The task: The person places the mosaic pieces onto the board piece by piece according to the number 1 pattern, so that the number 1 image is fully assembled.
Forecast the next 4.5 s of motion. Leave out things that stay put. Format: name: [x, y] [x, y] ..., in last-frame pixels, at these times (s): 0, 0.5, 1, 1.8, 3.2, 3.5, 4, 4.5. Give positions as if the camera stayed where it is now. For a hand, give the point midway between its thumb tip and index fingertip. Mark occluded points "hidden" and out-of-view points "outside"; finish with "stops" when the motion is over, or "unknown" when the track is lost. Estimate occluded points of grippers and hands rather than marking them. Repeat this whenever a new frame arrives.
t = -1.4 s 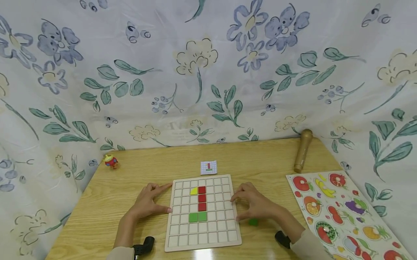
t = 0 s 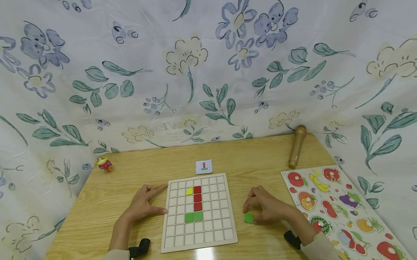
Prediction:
green square mosaic tile: [248, 218] [248, 219] [245, 216] [238, 207] [222, 208] [219, 210] [214, 211] [210, 213]
right hand: [246, 218] [245, 220] [243, 218] [237, 210] [221, 211] [217, 212] [213, 213] [209, 214]

